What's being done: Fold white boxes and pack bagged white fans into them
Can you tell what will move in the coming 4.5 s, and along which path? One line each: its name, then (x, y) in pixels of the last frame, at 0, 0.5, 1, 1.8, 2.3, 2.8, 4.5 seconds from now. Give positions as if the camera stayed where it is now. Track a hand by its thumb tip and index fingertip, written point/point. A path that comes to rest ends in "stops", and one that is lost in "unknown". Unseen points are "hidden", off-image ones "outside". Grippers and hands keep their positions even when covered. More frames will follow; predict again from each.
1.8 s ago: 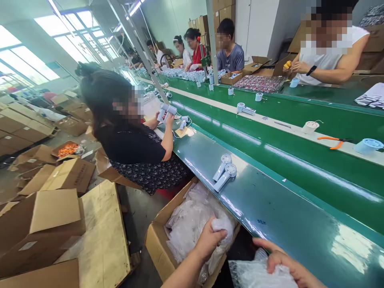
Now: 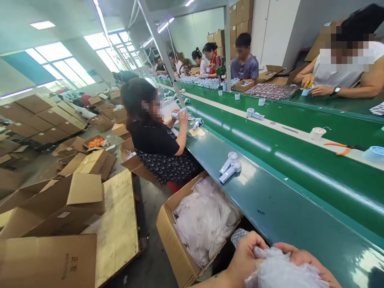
stack of bubble wrap bags: (282, 270) hidden hidden outside (305, 241) (295, 226) (323, 230)
small bunch of bubble wrap bags: hidden (221, 203) (229, 213) (306, 245) hidden hidden hidden
left hand: (279, 266)/(262, 255) (226, 207)/(222, 207) (234, 219)/(229, 212) (313, 224)/(300, 221) (317, 236)/(295, 203) unknown

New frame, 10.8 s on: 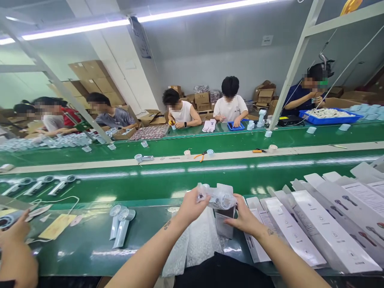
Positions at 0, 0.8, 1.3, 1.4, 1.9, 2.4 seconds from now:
pale blue-white handheld fan: (186, 197) (186, 197) (186, 197) (186, 197) (207, 187) (196, 170)
white cardboard fan box: (226, 219) (233, 186) (233, 159) stops
clear bubble wrap bag: hidden (199, 220) (169, 228) (163, 230) (231, 189) (221, 198)
left hand: (211, 197)/(211, 196) (202, 222)/(203, 216) unknown
right hand: (225, 220)/(226, 198) (232, 194)/(242, 175) (229, 168)/(239, 160) (220, 179)/(226, 175) (232, 195)/(238, 193) (223, 196)/(224, 194)

